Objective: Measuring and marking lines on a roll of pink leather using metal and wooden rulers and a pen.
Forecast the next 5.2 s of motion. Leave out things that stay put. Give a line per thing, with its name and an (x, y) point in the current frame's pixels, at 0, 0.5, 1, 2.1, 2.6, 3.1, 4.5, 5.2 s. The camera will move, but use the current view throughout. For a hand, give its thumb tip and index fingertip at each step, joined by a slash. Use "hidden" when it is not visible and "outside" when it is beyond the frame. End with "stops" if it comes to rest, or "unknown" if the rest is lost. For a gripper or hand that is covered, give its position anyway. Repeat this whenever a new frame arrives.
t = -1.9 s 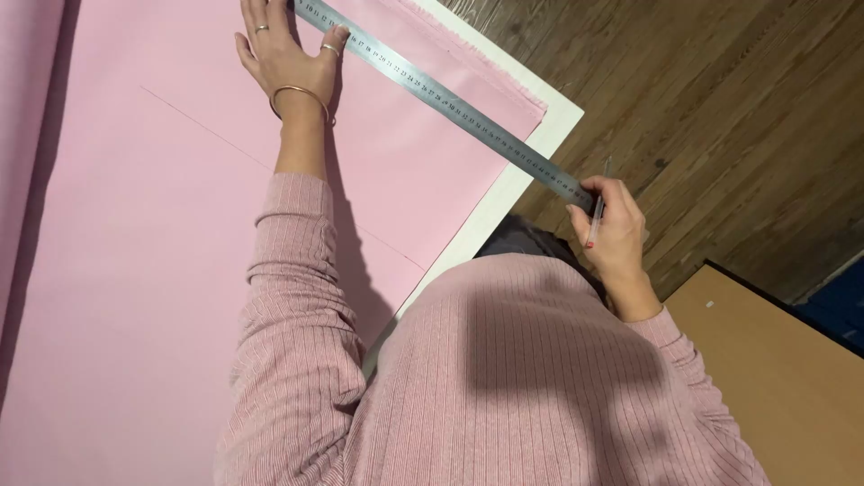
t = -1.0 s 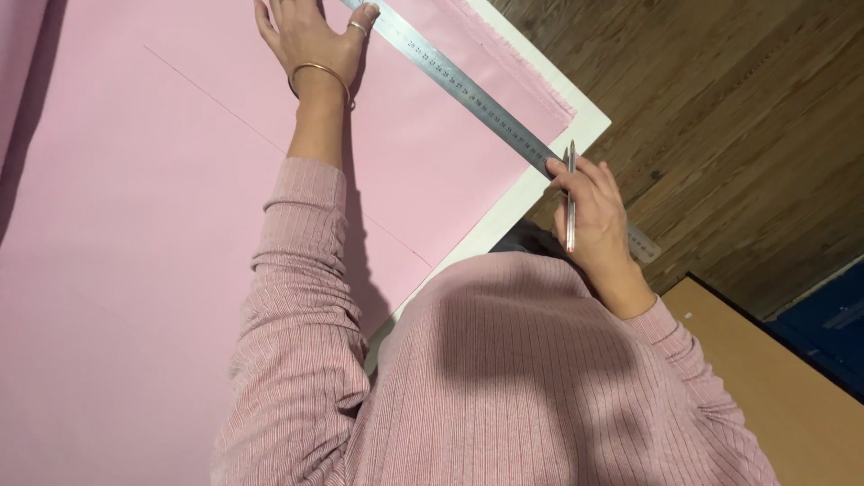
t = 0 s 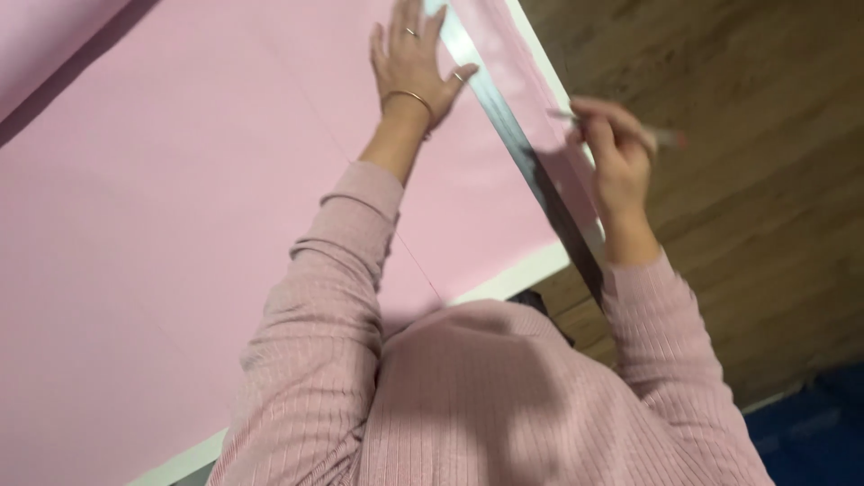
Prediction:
steel ruler: (513, 139) (493, 135) (489, 136) (522, 145) (552, 150) (562, 155) (541, 149) (476, 111)
clear pen with red end: (618, 127) outside outside (618, 257) (642, 258) (645, 256) (677, 235) outside
left hand: (477, 65)/(434, 4) (476, 78)/(441, 28) (466, 74)/(431, 27) (457, 62)/(413, 6) (473, 61)/(436, 8) (473, 56)/(435, 16) (467, 54)/(427, 8) (444, 59)/(415, 17)
right hand: (592, 115)/(579, 104) outside outside (599, 245)/(613, 228) (617, 243)/(642, 232) (620, 242)/(645, 232) (652, 212)/(660, 199) outside

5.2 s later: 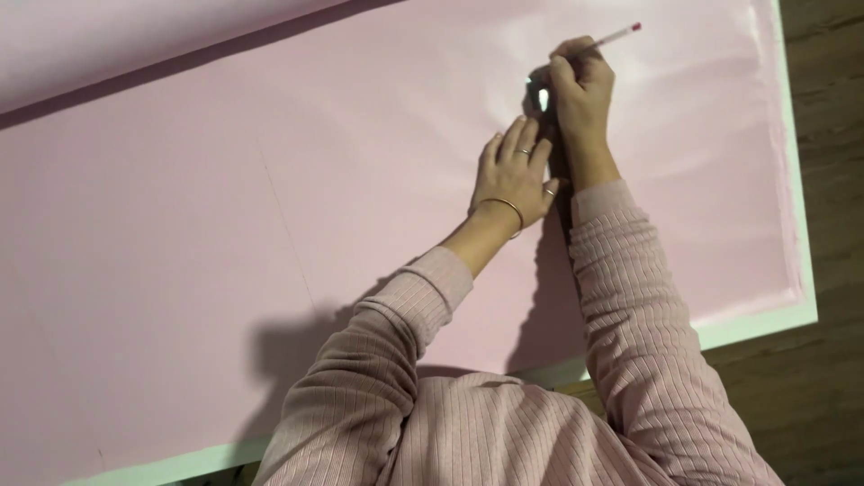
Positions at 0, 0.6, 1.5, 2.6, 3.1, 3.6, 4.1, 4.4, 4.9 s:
steel ruler: (567, 229) (558, 210) (563, 270) (600, 281) (604, 280) (594, 283) (572, 251) (564, 228) (566, 219)
clear pen with red end: (590, 47) (579, 38) (622, 405) (657, 390) (662, 387) (705, 406) (607, 131) (557, 86) (576, 68)
left hand: (556, 178)/(542, 135) (547, 172)/(535, 127) (532, 174)/(516, 122) (545, 173)/(511, 146) unknown
right hand: (558, 58)/(556, 56) (551, 48)/(548, 48) (599, 389)/(621, 378) (633, 370)/(657, 370) (638, 365)/(659, 367) (686, 384)/(701, 374) (579, 133)/(573, 126) (561, 79)/(555, 73) (563, 68)/(558, 70)

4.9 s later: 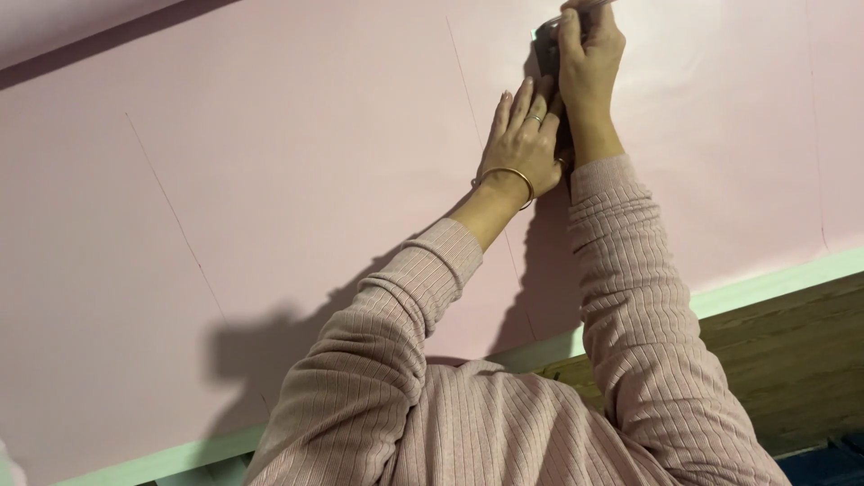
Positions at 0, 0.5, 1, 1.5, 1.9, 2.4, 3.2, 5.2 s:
steel ruler: (567, 169) (582, 197) (594, 249) (611, 253) (601, 253) (598, 249) (588, 179) (581, 276)
clear pen with red end: (583, 7) (680, 325) (642, 357) (653, 355) (644, 355) (705, 344) (621, 11) (628, 386)
left hand: (553, 161)/(550, 117) (565, 136)/(536, 85) (567, 161)/(546, 100) (569, 154)/(551, 100) (564, 156)/(544, 101) (573, 157)/(555, 99) (572, 165)/(569, 120) (537, 166)/(505, 126)
right hand: (569, 7)/(565, 9) (647, 310)/(678, 302) (614, 345)/(639, 341) (636, 340)/(656, 337) (627, 337)/(644, 338) (691, 321)/(693, 316) (584, 24)/(580, 23) (608, 368)/(631, 360)

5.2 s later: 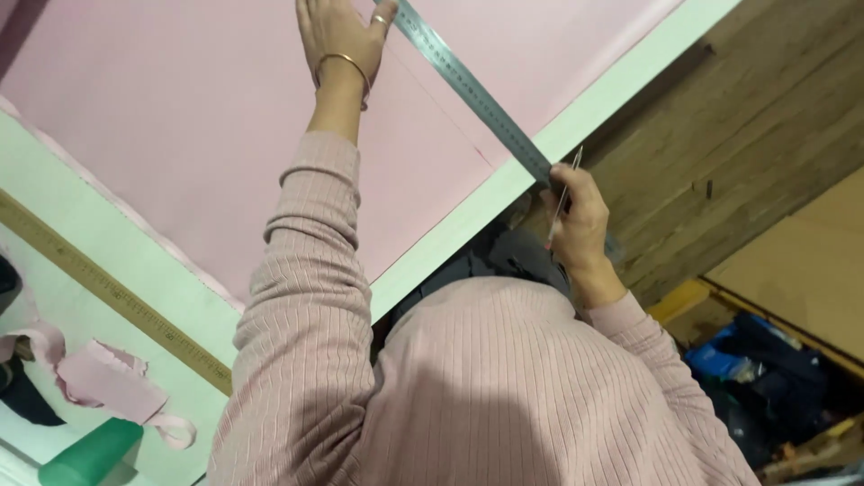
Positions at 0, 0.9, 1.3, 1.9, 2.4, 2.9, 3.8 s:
steel ruler: (483, 104) (485, 93) (485, 92) (446, 38) (436, 25) (452, 40) (444, 188)
clear pen with red end: (566, 197) (569, 188) (606, 96) outside outside outside (540, 277)
right hand: (545, 188)/(557, 169) (544, 177)/(560, 159) (589, 73)/(589, 60) outside outside outside (514, 279)/(523, 259)

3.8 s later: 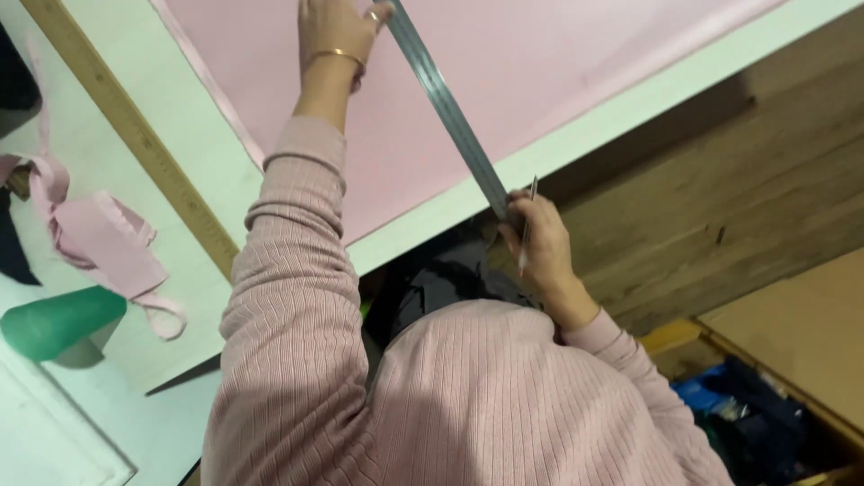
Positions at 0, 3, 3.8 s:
steel ruler: (452, 119) hidden (437, 59)
clear pen with red end: (528, 227) (580, 208) outside
right hand: (503, 225)/(515, 206) (549, 193)/(558, 167) outside

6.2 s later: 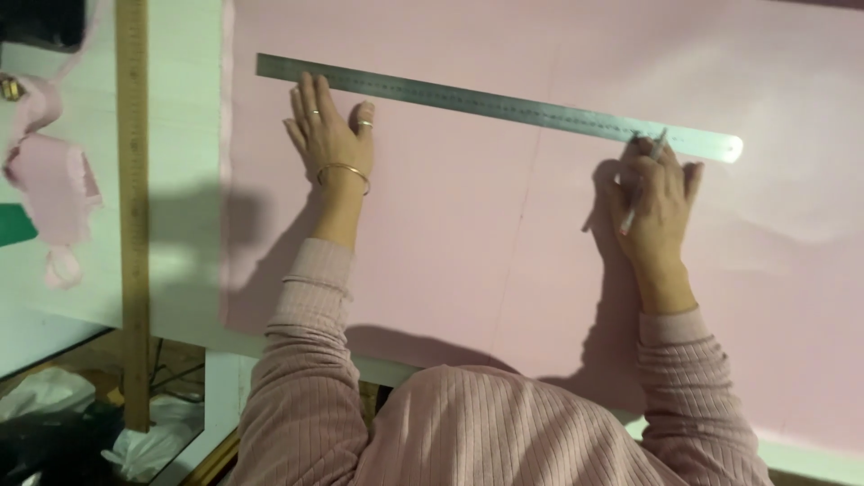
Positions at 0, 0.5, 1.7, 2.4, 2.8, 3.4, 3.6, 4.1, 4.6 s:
steel ruler: (497, 107) (498, 102) (494, 101) (412, 169) (300, 307) (285, 283) (259, 298) (270, 297) (268, 299)
clear pen with red end: (644, 182) (644, 174) (649, 176) (587, 275) (379, 415) (324, 317) (304, 265) stops
left hand: (370, 104)/(316, 74) (370, 103)/(317, 77) (368, 104)/(315, 76) (357, 142)/(306, 114) (292, 264)/(265, 240) (269, 377)/(278, 380) (260, 366)/(270, 373) (261, 369)/(272, 379) (260, 369)/(271, 371)
right hand: (612, 180)/(630, 161) (612, 175)/(632, 156) (618, 176)/(636, 163) (576, 262)/(566, 252) (368, 420)/(364, 413) (307, 318)/(298, 312) (310, 274)/(288, 261) (297, 274)/(282, 261) (300, 275)/(282, 262)

